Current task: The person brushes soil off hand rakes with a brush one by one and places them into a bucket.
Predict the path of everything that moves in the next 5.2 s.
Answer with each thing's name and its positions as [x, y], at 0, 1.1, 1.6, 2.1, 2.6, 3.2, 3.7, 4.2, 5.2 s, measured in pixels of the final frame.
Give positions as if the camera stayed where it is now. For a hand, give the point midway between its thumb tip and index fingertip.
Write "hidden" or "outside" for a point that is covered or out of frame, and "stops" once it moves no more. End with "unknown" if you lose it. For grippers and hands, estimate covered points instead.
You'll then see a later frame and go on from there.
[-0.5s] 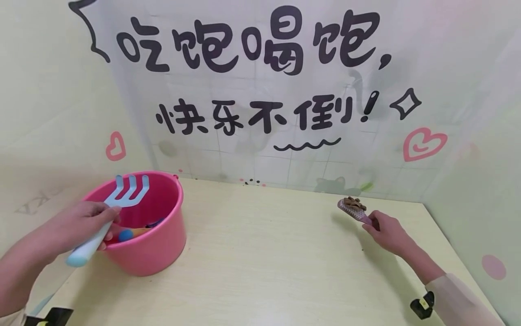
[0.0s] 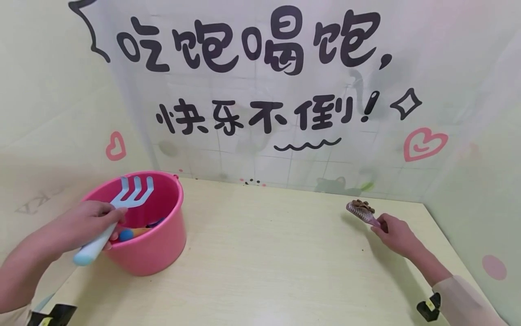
light blue hand rake: [116, 216] [136, 210] [137, 214] [137, 213] [138, 210] [145, 214] [146, 220] [148, 226] [148, 226]
mauve scrub brush with brown decoration: [366, 216] hidden [369, 218] [369, 218] [368, 219] [368, 220] [368, 221] [372, 222] [381, 233]
left hand: [121, 222] [139, 219] [138, 222] [140, 220] [138, 217] [148, 220] unknown

